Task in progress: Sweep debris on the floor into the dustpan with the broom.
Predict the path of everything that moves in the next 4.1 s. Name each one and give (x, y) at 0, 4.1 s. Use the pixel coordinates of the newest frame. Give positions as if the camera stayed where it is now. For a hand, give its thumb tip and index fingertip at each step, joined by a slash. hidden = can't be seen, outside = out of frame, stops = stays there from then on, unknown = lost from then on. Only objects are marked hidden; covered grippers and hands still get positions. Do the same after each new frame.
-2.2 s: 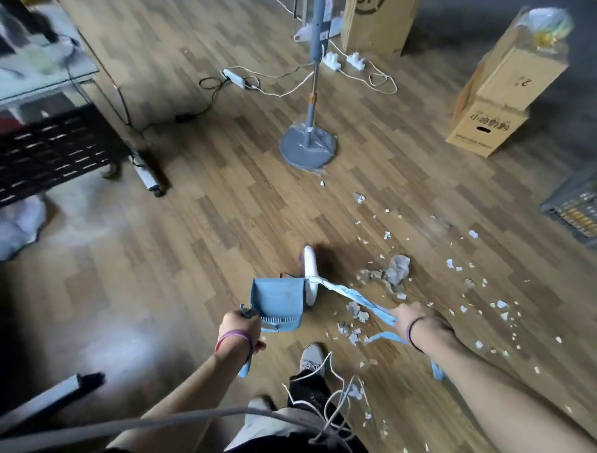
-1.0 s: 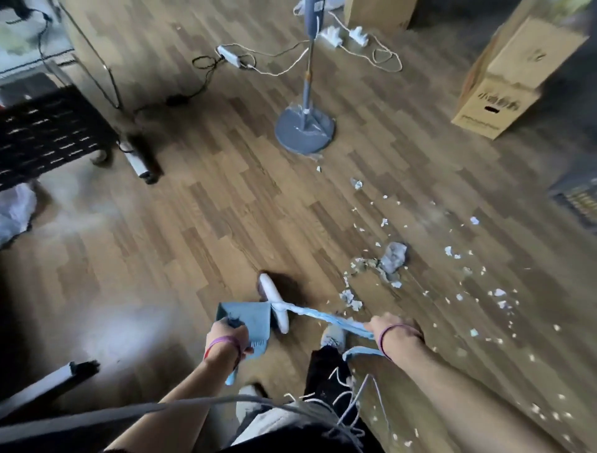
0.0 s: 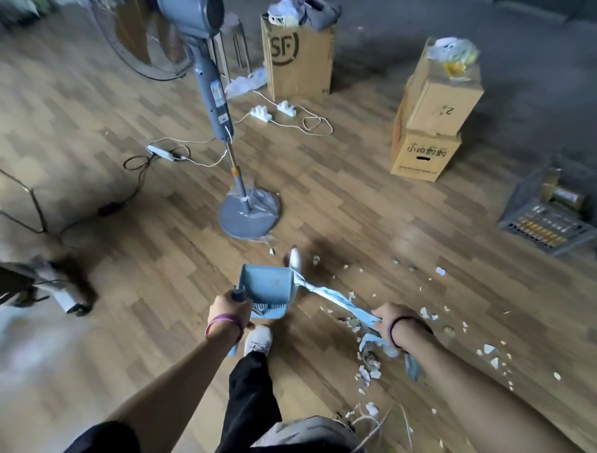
blue long-handled dustpan: (266, 290) outside
white broom with blue-wrapped handle: (322, 291) outside
left hand: (245, 298)/(249, 300) outside
right hand: (374, 321)/(370, 312) outside

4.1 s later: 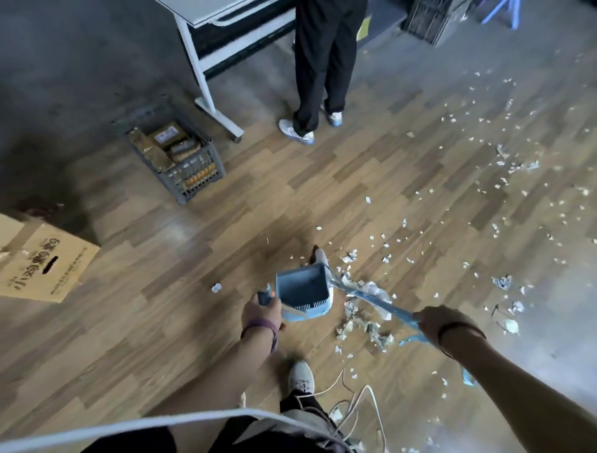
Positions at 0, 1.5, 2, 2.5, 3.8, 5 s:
blue long-handled dustpan: (303, 291) (259, 208) (428, 205) (440, 203) outside (524, 260)
white broom with blue-wrapped handle: (354, 292) (303, 223) (463, 239) (471, 248) outside (531, 291)
left hand: (273, 296)/(276, 296) (258, 224)/(256, 225) (398, 210)/(398, 208) (417, 189)/(421, 188) (453, 404)/(454, 402) (511, 226)/(511, 230)
right hand: (420, 322)/(416, 317) (353, 236)/(355, 241) (511, 277)/(506, 278) (503, 311)/(493, 309) outside (531, 290)/(524, 295)

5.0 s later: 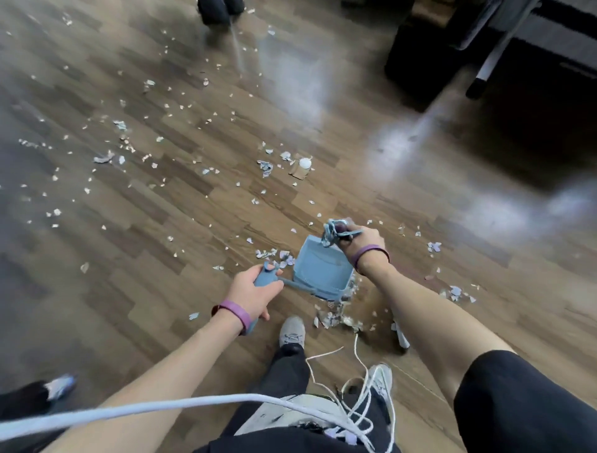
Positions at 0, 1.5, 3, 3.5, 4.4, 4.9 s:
blue long-handled dustpan: (323, 268) (553, 221) (288, 56) (382, 80) (358, 100) (188, 118)
white broom with blue-wrapped handle: (336, 232) outside (336, 88) (441, 64) (448, 123) (239, 109)
crumpled clear plastic bag: (355, 238) (355, 238) (272, 183) (216, 173) stops
left hand: (279, 283)/(281, 276) (493, 231)/(493, 221) (290, 106)/(290, 93) (355, 99)/(354, 94) (337, 120)/(335, 117) (196, 147)/(191, 143)
right hand: (338, 235)/(339, 235) outside (356, 58)/(363, 51) (458, 15)/(465, 22) (402, 100)/(403, 110) (208, 63)/(209, 72)

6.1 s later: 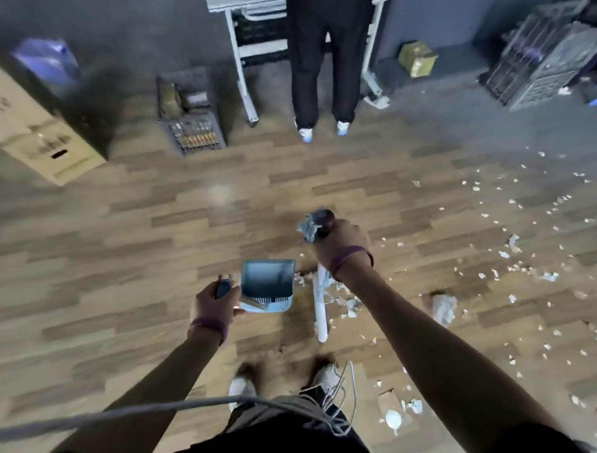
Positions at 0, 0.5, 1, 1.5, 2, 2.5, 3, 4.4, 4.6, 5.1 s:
blue long-handled dustpan: (267, 285) (74, 332) (90, 317) (226, 245) (342, 187) (267, 219) (77, 331) (247, 308) (260, 313) (77, 391)
white broom with blue-wrapped handle: (321, 280) (229, 277) (166, 274) (270, 220) (379, 169) (307, 177) (111, 269) (255, 269) (244, 270) (76, 323)
pile of paper scraps: (343, 301) (343, 301) (343, 301) (343, 301) (375, 268) (365, 290) stops
left hand: (240, 288)/(238, 285) (64, 353)/(62, 347) (89, 335)/(90, 326) (231, 262)/(230, 259) (338, 205)/(337, 202) (244, 241)/(244, 236) (77, 346)/(76, 345) (218, 319)/(220, 320) (203, 340)/(205, 342) (46, 416)/(51, 416)

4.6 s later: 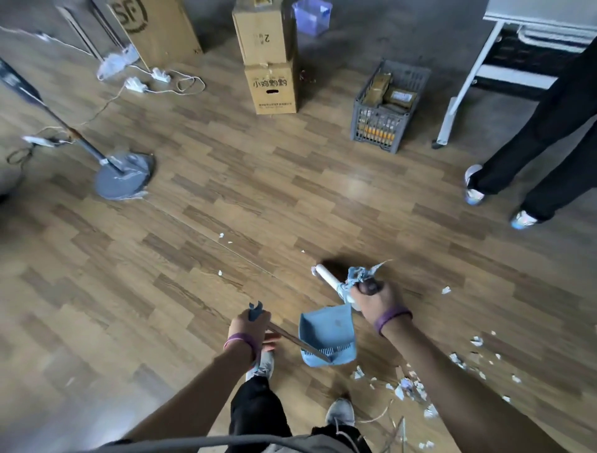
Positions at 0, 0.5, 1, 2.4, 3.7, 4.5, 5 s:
blue long-handled dustpan: (327, 334) (177, 275) (105, 227) (478, 339) (252, 364) outside outside
white broom with blue-wrapped handle: (343, 290) (207, 233) (140, 203) (556, 397) (302, 420) outside outside
pile of paper scraps: (415, 388) (415, 388) hidden (529, 395) (480, 410) (480, 410) outside
left hand: (270, 316)/(269, 318) (154, 276)/(156, 279) (87, 243)/(88, 242) (467, 353)/(471, 353) (242, 381)/(242, 373) outside outside
right hand: (348, 285)/(357, 298) (218, 203)/(228, 221) (166, 194)/(162, 198) outside (341, 436)/outside outside outside

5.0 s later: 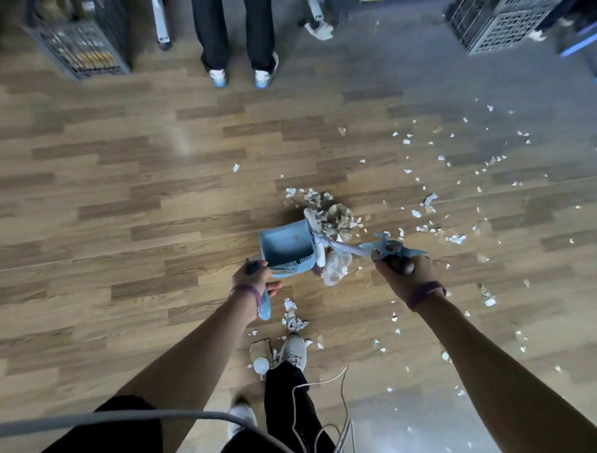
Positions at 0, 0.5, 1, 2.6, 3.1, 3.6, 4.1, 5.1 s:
blue long-handled dustpan: (287, 248) (178, 375) outside (407, 351) (277, 428) (280, 436) (415, 363) (245, 245)
white broom with blue-wrapped handle: (342, 248) (226, 373) outside (491, 344) (364, 426) (362, 427) (473, 343) (299, 203)
round white lid: (261, 365) (261, 365) (261, 365) (385, 292) (385, 288) stops
left hand: (268, 273)/(269, 264) (161, 393)/(159, 393) outside (380, 375)/(383, 375) outside outside/(294, 448) (413, 368)/(413, 366) (234, 238)/(231, 242)
right hand: (376, 257)/(393, 277) (255, 347)/(272, 357) outside (515, 337)/(547, 361) (393, 391)/(415, 415) (426, 439)/(435, 450) (544, 345)/(546, 371) (323, 171)/(337, 184)

